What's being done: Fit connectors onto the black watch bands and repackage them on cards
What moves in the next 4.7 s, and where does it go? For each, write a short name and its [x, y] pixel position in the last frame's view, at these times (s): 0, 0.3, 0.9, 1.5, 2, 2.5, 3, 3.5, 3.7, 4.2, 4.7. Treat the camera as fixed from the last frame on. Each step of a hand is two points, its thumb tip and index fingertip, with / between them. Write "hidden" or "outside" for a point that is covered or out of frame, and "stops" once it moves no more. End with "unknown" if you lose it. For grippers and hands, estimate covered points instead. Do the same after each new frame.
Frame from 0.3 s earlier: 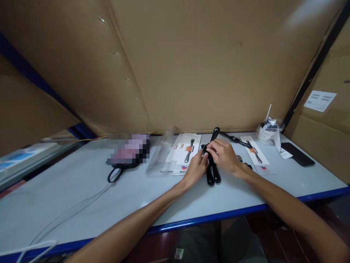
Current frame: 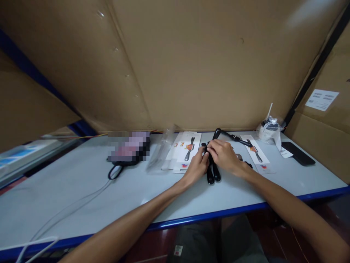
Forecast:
black two-handled spokeshave: [209, 149] [212, 155] [212, 156] [212, 156] [213, 156] [212, 156] [213, 155] [212, 156] [213, 154] [208, 147] [209, 145]
left hand: [212, 151]/[210, 154] [216, 154]/[211, 157] [214, 156]/[215, 153] [213, 156]/[215, 151] [213, 157]/[216, 153] [210, 157]/[214, 150] [211, 158]/[216, 151] [209, 157]/[215, 152] [210, 156]/[215, 149] [207, 149]/[209, 142] [211, 146]/[208, 150]
right hand: [210, 149]/[208, 151] [210, 148]/[212, 150] [209, 149]/[208, 150] [212, 148]/[213, 152] [212, 148]/[209, 150] [211, 151]/[215, 158] [212, 148]/[216, 155] [209, 150]/[213, 158] [212, 146]/[219, 154] [212, 147]/[212, 149] [212, 147]/[212, 148]

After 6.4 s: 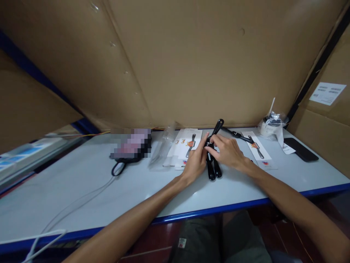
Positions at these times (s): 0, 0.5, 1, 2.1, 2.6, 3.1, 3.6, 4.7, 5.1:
right hand: [207, 146]/[210, 144] [211, 141]/[213, 149] [211, 143]/[212, 150] [211, 142]/[212, 149] [208, 145]/[210, 146] [209, 143]/[210, 150] [210, 144]/[210, 149] [209, 142]/[208, 151] [208, 147]/[208, 144]

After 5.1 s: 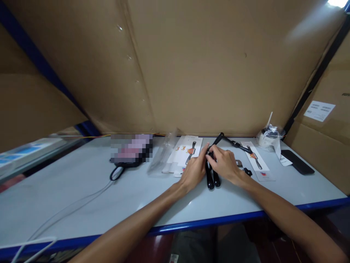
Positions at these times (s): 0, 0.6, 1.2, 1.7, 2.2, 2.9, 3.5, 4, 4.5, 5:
black two-handled spokeshave: [210, 150] [210, 151] [210, 149] [210, 147] [210, 148] [210, 151] [201, 144] [214, 143] [225, 142] [233, 146]
left hand: [204, 160]/[207, 143] [206, 156]/[209, 148] [212, 151]/[209, 154] [212, 151]/[208, 154] [207, 154]/[208, 147] [205, 159]/[207, 147] [203, 149]/[200, 152] unknown
right hand: [208, 155]/[209, 153] [213, 149]/[212, 156] [213, 150]/[214, 154] [210, 151]/[213, 154] [214, 149]/[213, 146] [211, 152]/[209, 158] [162, 253]/[187, 247] unknown

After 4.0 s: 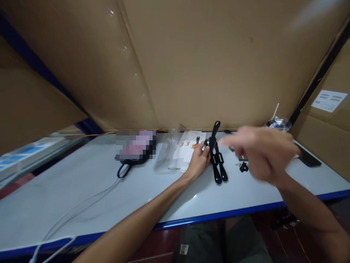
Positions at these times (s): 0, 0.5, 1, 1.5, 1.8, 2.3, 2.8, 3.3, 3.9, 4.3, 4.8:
black two-handled spokeshave: [220, 138] [230, 137] [238, 141] stops
black two-handled spokeshave: [221, 161] [221, 161] [221, 161] [221, 161] [221, 161] [225, 156] [228, 153] [215, 148] [209, 151] [211, 149] [214, 150]

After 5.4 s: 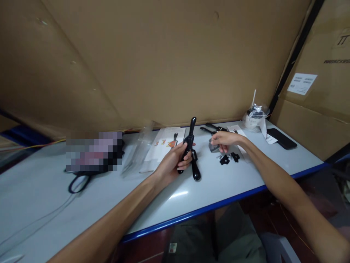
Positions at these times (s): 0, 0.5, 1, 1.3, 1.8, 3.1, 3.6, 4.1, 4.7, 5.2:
black two-handled spokeshave: [189, 142] [187, 143] [189, 143] [190, 143] [189, 144] [191, 150] [193, 151] [192, 150] [190, 143] [185, 140]
square metal blade: [213, 145] [197, 145] [193, 143] [190, 141] [189, 142] [190, 149] [192, 149] hidden hidden hidden
small black cap plate: [225, 160] [225, 160] [225, 160] [225, 160] [225, 160] [196, 147] [198, 148] [195, 148] [191, 142] [188, 138]
left hand: [190, 143]/[194, 145] [190, 140]/[188, 153] [197, 144]/[191, 153] [196, 143]/[192, 153] [195, 143]/[189, 152] [190, 141]/[193, 156] [201, 150]/[195, 155] [198, 146]/[194, 152] [196, 143]/[192, 148] [193, 140]/[191, 148]
right hand: [209, 146]/[214, 145] [193, 144]/[201, 145] [196, 145]/[200, 146] [195, 144]/[199, 145] [207, 143]/[208, 145] [194, 141]/[200, 138] [199, 143]/[194, 143] [196, 142]/[192, 144] [195, 136]/[191, 136] [192, 141]/[197, 145]

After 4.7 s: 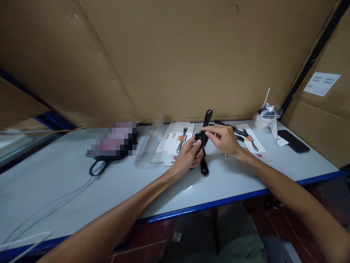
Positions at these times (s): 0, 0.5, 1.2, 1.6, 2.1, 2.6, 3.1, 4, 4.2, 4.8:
black two-handled spokeshave: [202, 138] [199, 134] [198, 135] [198, 135] [198, 135] [198, 136] [201, 139] [206, 149] [205, 150] [205, 152]
small black cap plate: [201, 137] [199, 134] [198, 134] [198, 134] [198, 134] [197, 135] [201, 138] [205, 148] [204, 148] [204, 151]
small silver screw: hidden hidden hidden hidden hidden [225, 154] [216, 143] [204, 145] stops
left hand: [207, 139]/[202, 144] [204, 136]/[201, 144] [203, 136]/[201, 144] [202, 136]/[202, 145] [203, 136]/[201, 146] [203, 135]/[197, 145] [206, 138]/[199, 148] [211, 147]/[205, 153] [211, 147]/[204, 153] [211, 151]/[208, 152]
right hand: [206, 132]/[201, 131] [202, 137]/[207, 141] [203, 137]/[207, 142] [203, 136]/[208, 142] [202, 136]/[207, 142] [225, 154]/[229, 151] [217, 149]/[219, 146] [206, 143]/[207, 147] [206, 143]/[206, 148] [208, 146]/[204, 147]

